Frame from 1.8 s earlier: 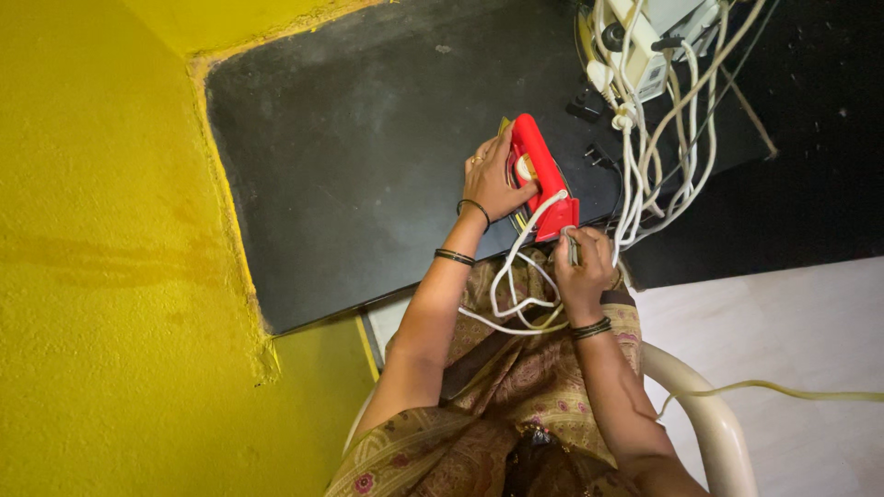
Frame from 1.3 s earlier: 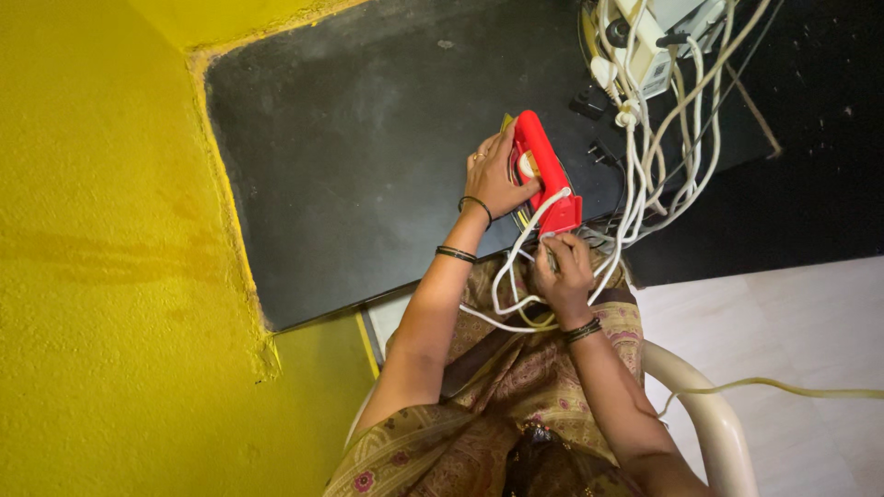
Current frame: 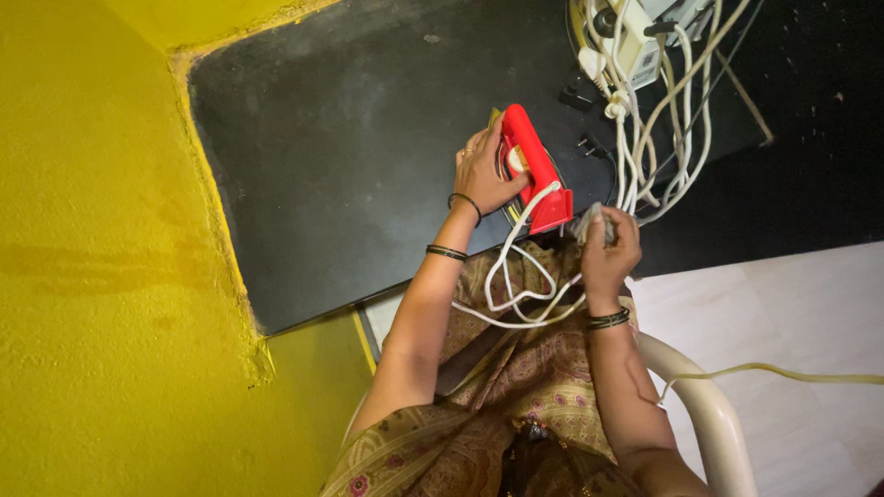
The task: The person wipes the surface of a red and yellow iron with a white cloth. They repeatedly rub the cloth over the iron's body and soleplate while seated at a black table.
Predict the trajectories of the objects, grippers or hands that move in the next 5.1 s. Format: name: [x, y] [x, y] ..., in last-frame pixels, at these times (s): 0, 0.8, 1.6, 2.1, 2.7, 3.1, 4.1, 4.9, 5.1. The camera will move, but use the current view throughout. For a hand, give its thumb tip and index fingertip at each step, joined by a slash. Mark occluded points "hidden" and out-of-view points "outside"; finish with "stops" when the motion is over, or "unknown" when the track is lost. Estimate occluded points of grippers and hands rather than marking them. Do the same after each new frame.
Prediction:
red and yellow iron: [532, 167] [521, 181] stops
small white cloth: [593, 225] [587, 224] [549, 232] [544, 146] [549, 183] [539, 135] [535, 134] [548, 187] [539, 137]
right hand: [597, 215]/[602, 208] [595, 218]/[589, 210] [555, 249]/[547, 221] [539, 151]/[533, 133] [560, 196]/[545, 170] [536, 140]/[526, 121] [540, 137]/[519, 122] [556, 192]/[543, 174] [541, 138]/[528, 125]

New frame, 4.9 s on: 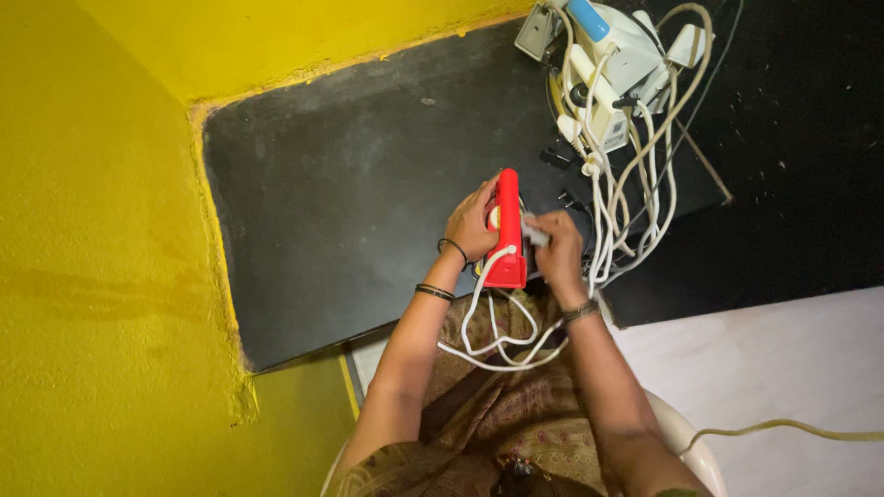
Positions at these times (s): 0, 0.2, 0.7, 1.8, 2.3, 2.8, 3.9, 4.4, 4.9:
small white cloth: [533, 231] [526, 185] [538, 250] [483, 201] [480, 205] hidden [505, 180] [487, 258] [493, 196]
left hand: [502, 223]/[497, 170] [504, 225]/[499, 171] [508, 225]/[500, 174] [478, 188]/[476, 172] [482, 212]/[474, 180] [496, 181]/[508, 159] [502, 185]/[506, 156] [496, 263]/[488, 244] [501, 196]/[495, 179]
right hand: [541, 236]/[528, 219] [527, 186]/[515, 174] [544, 254]/[531, 238] [519, 268]/[523, 235] [535, 305]/[532, 273] stops

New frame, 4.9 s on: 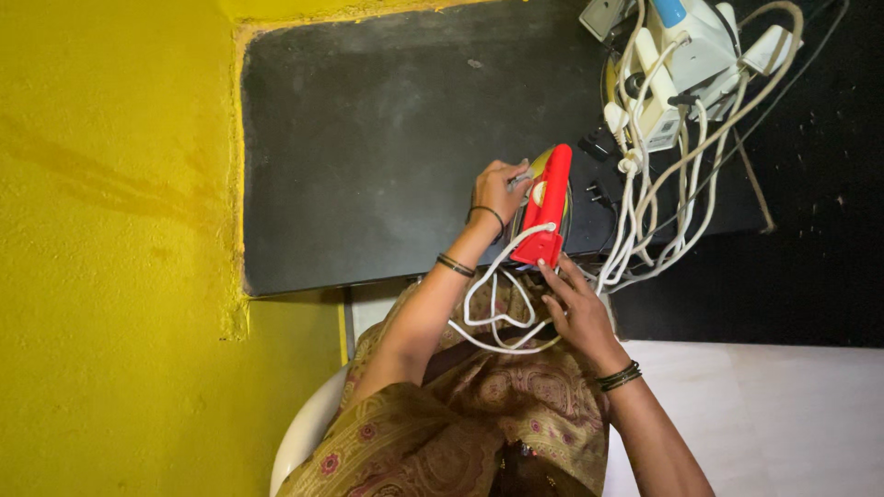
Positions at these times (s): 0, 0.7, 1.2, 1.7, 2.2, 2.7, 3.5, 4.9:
small white cloth: [521, 179] [501, 233] [490, 237] [503, 255] [517, 264] [519, 270] [481, 260] [512, 267]
left hand: [529, 181]/[526, 162] [514, 252]/[504, 212] [504, 246]/[499, 225] [505, 263]/[495, 242] [513, 267]/[519, 255] [512, 273]/[516, 278] [480, 250]/[476, 244] [506, 265]/[494, 274]
right hand: [546, 299]/[541, 262] [545, 298]/[540, 260] [544, 296]/[539, 261] [544, 296]/[538, 261] [545, 297]/[540, 260] [543, 295]/[540, 260] [544, 296]/[539, 259] [550, 292]/[561, 248]

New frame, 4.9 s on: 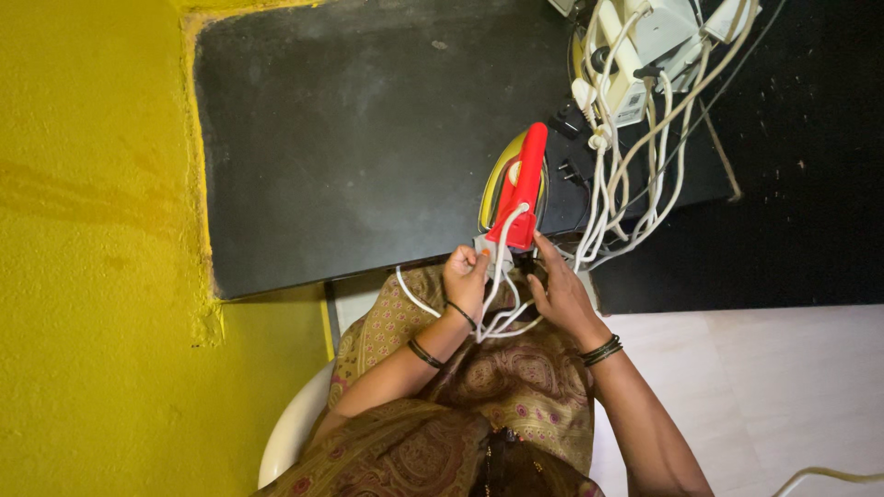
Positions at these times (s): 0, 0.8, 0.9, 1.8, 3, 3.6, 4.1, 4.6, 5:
small white cloth: [493, 254] [518, 261] [522, 261] [515, 260] [501, 179] [524, 146] [491, 210] [515, 156] [493, 196]
left hand: [487, 252]/[475, 262] [501, 257]/[508, 248] [510, 256]/[517, 251] [494, 253]/[502, 249] [485, 193]/[498, 169] [519, 143]/[532, 128] [485, 222]/[493, 204] [512, 158]/[514, 145] [486, 203]/[492, 192]

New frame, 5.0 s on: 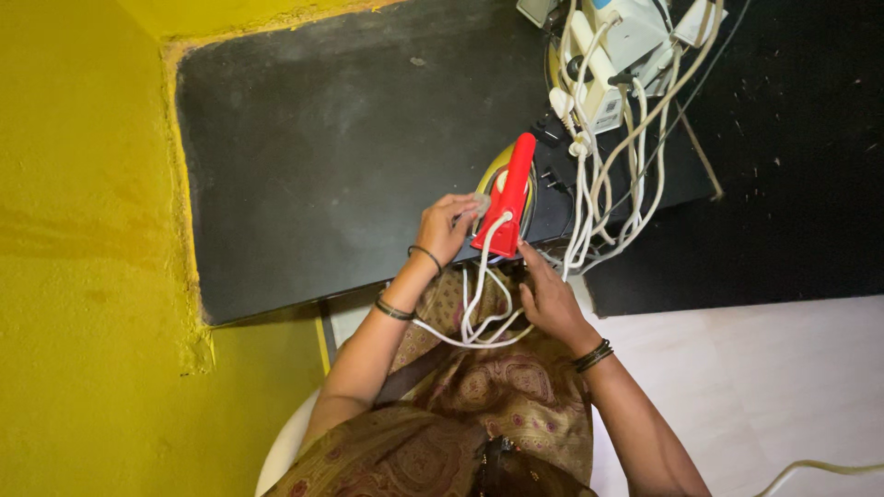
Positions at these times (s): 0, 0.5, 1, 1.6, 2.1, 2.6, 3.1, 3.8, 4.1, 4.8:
small white cloth: [478, 206] [489, 179] [471, 220] [483, 186] [480, 198] [487, 200] [487, 203] [485, 198] stops
left hand: [471, 213]/[476, 202] [485, 180]/[489, 169] [470, 230]/[471, 217] [484, 192]/[481, 182] [481, 207]/[479, 196] [485, 209]/[489, 198] [483, 213]/[490, 201] [488, 207]/[497, 193] [493, 203]/[497, 177] [496, 199]/[501, 173]

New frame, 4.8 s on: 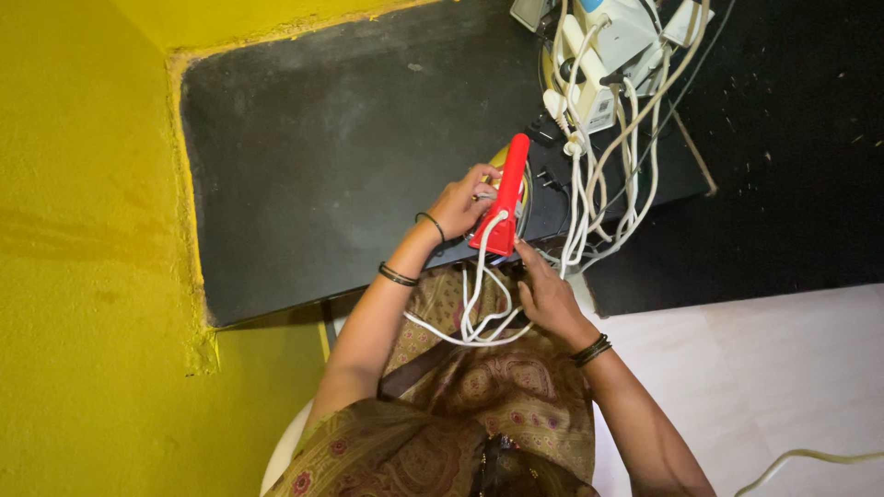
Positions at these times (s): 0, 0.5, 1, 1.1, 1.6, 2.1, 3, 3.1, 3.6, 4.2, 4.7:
small white cloth: [485, 195] [519, 210] [476, 203] [476, 203] [475, 200] [515, 209] [481, 206] [479, 206] [517, 217] [514, 225] [514, 224]
left hand: [491, 200]/[496, 174] [500, 199]/[501, 170] [474, 202]/[474, 174] [476, 202]/[476, 174] [482, 204]/[483, 174] [487, 203]/[491, 171] [484, 212]/[489, 199] [484, 213]/[488, 198] [485, 228]/[488, 187] [481, 221]/[488, 181] [485, 221]/[487, 178]
right hand: [523, 284]/[518, 239] [524, 285]/[519, 239] [523, 285]/[518, 239] [524, 286]/[517, 240] [522, 286]/[516, 241] [523, 286]/[517, 242] [517, 222]/[520, 188] [511, 213]/[514, 178] [516, 231]/[509, 215] [507, 223]/[509, 213] [508, 223]/[509, 210]

